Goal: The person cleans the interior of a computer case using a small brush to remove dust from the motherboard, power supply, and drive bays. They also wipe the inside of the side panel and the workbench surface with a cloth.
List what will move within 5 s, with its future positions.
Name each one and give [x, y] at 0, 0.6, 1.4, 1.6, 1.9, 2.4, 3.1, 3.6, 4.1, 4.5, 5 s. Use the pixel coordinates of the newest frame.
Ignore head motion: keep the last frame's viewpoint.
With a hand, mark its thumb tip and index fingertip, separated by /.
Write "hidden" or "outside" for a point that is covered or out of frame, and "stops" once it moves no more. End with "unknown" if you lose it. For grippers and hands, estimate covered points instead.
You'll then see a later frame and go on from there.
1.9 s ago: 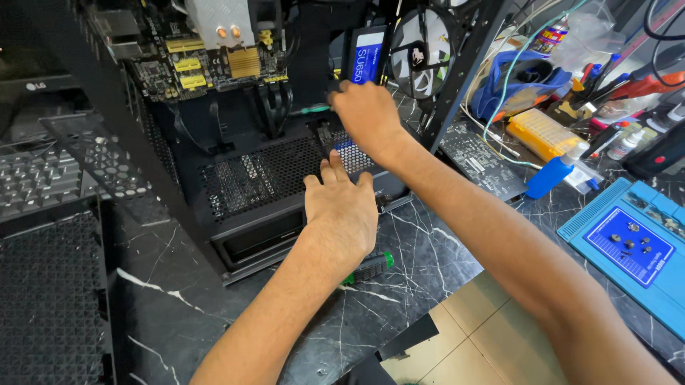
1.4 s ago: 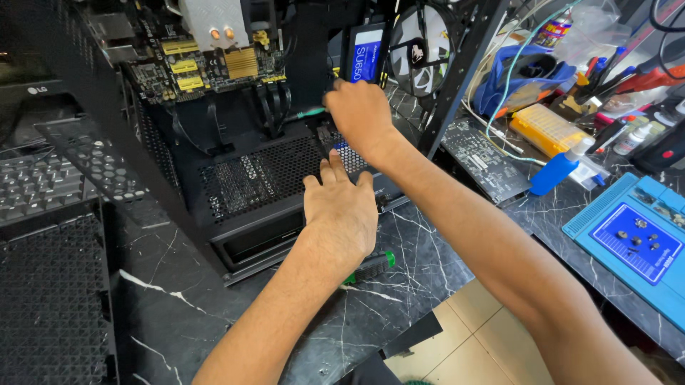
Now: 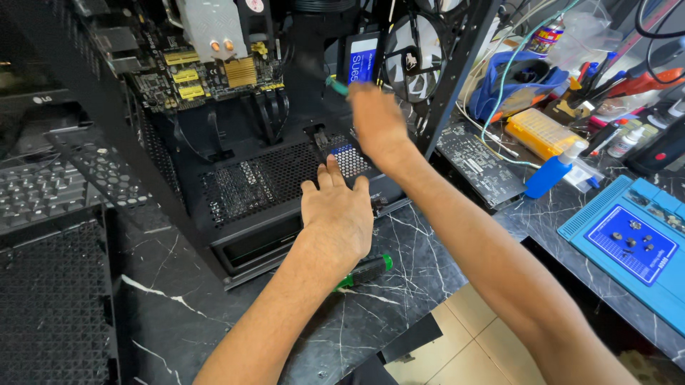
small teal and black brush: [344, 90] [343, 74] [356, 52] [352, 68] [356, 55] outside outside outside outside [369, 28] [373, 3]
left hand: [352, 229]/[358, 184] [350, 231]/[361, 184] [349, 227]/[359, 187] [349, 226]/[359, 186] [351, 225]/[360, 184] [351, 240]/[356, 184] [348, 249]/[355, 183] [343, 251]/[355, 182] [343, 245]/[353, 181] [346, 226]/[356, 182] [341, 237]/[354, 179]
right hand: [361, 104]/[356, 104] [352, 83]/[354, 82] [362, 68]/[359, 73] [350, 85]/[348, 93] [359, 69]/[359, 76] [361, 14]/[357, 9] outside outside outside/[364, 12] [361, 36]/[348, 68] [369, 24]/[360, 20]

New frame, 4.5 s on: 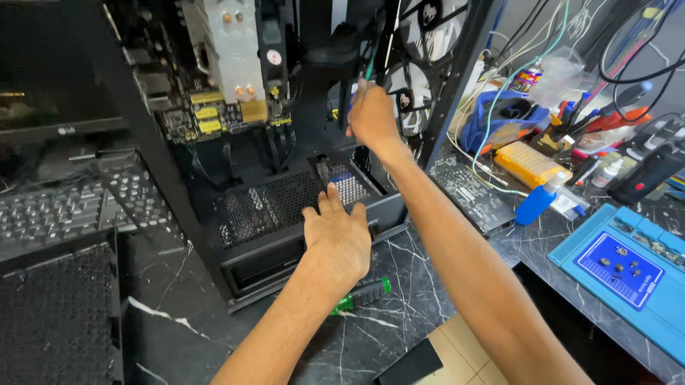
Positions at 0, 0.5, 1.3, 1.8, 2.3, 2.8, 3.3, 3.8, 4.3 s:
small teal and black brush: [368, 75] [372, 54] [362, 15] [338, 109] [340, 86] [345, 223] [357, 222] [378, 221] [403, 218]
flat black power cable: [326, 179] [326, 179] [326, 179] [326, 179] [326, 179] [316, 141] [299, 124] [308, 130] [323, 136]
left hand: [347, 252]/[357, 210] [343, 262]/[355, 207] [344, 270]/[353, 209] [354, 249]/[356, 211] [349, 243]/[356, 213] [326, 153]/[317, 156] [300, 137]/[296, 151] [311, 141]/[299, 166] [330, 145]/[311, 175]
right hand: [361, 82]/[349, 108] [368, 71]/[360, 68] [369, 26]/[366, 38] [337, 117]/[338, 129] [340, 97]/[343, 102] [357, 232]/[361, 235] [366, 235]/[375, 246] [384, 231]/[393, 245] [407, 225]/[416, 244]

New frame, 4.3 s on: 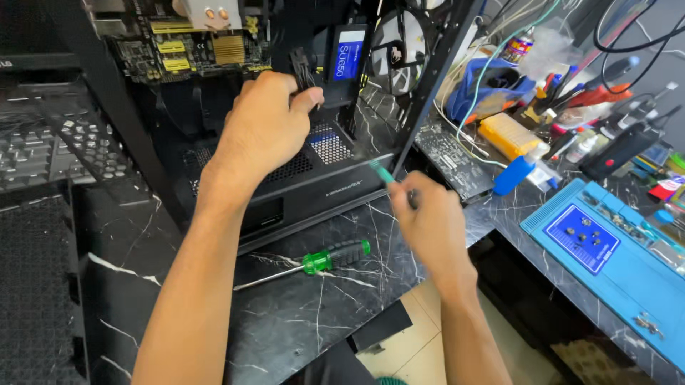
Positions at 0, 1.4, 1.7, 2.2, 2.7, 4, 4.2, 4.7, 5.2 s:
small teal and black brush: [387, 178] [256, 141] [260, 142] [259, 182] [214, 182] [229, 229] [197, 161] [320, 126] [306, 104]
flat black power cable: [307, 82] hidden [332, 160] stops
left hand: [314, 92]/[293, 125] [335, 157]/[343, 139] [89, 113]/[5, 60] [166, 172]/[91, 138] [197, 208]/[162, 226] [208, 233]/[167, 216] stops
right hand: [392, 185]/[400, 205] [309, 134]/[315, 122] [272, 146]/[285, 147] [268, 183]/[283, 193] [228, 187]/[234, 195] [240, 240]/[254, 240] [213, 174]/[217, 169] [327, 143]/[344, 152] [312, 100]/[318, 102]

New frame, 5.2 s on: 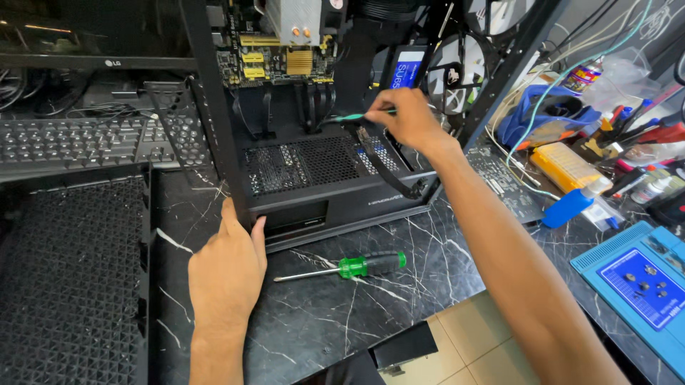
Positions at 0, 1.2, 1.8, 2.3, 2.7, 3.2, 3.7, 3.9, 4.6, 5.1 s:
small teal and black brush: [361, 117] [297, 123] [300, 123] [300, 121] [358, 119] [354, 122] [376, 128] [383, 136] [421, 178] [349, 205]
flat black power cable: [382, 170] [382, 170] [382, 170] [382, 170] [382, 170] [382, 170] [382, 170] [382, 170] [364, 154] [343, 89]
left hand: [262, 224]/[226, 203] [260, 225]/[226, 203] [260, 224]/[230, 202] [262, 223]/[230, 202] [261, 223]/[230, 202] [259, 223]/[231, 206] [259, 223]/[228, 203] [259, 223]/[228, 204] [394, 208]/[388, 183] [359, 101]/[344, 110]
right hand: [366, 114]/[372, 115] [318, 125]/[319, 121] [336, 117]/[335, 118] [333, 116]/[333, 117] [405, 121]/[386, 121] [385, 128]/[378, 124] [413, 140]/[406, 124] [411, 164]/[400, 136] [437, 203]/[422, 190] [380, 218]/[370, 206]

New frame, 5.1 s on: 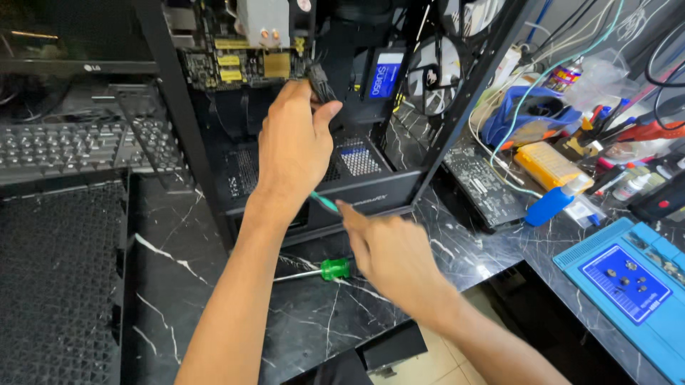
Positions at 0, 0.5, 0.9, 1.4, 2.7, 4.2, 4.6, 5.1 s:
small teal and black brush: [332, 206] [306, 201] [352, 164] [368, 169] [354, 180] [299, 200] [318, 203] [341, 208]
flat black power cable: [323, 91] [317, 89] [306, 82] [322, 80] [320, 80] stops
left hand: [337, 103]/[323, 112] [323, 103]/[314, 107] [314, 97]/[308, 97] [327, 96]/[319, 99] [327, 93]/[316, 91] [326, 97]/[314, 96] [325, 97]/[312, 97] [324, 97]/[308, 100]
right hand: [362, 220]/[353, 208] [346, 208]/[332, 195] [374, 190]/[355, 181] [388, 183]/[373, 168] [376, 194]/[369, 190] [328, 205]/[324, 206] [318, 193]/[322, 199] [370, 221]/[360, 200]

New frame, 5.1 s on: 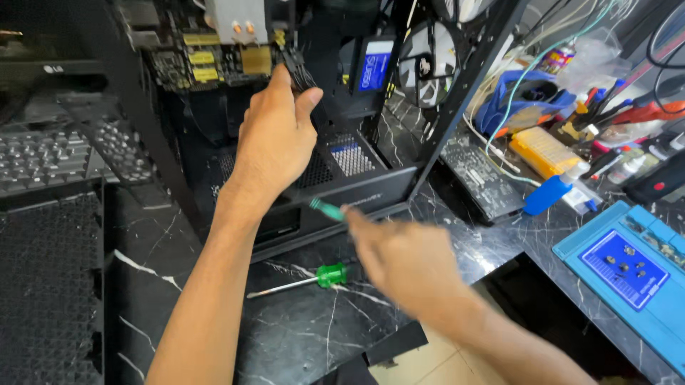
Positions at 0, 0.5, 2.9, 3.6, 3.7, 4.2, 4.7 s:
small teal and black brush: [336, 214] [370, 208] [162, 73] [183, 91] [167, 56] [168, 52] [146, 29]
flat black power cable: [303, 79] [299, 85] [345, 160] stops
right hand: [368, 227]/[356, 204] [400, 225]/[389, 204] [185, 116]/[167, 74] [196, 114]/[182, 111] [187, 88]/[173, 89] [191, 96]/[171, 88] [173, 81]/[151, 69]

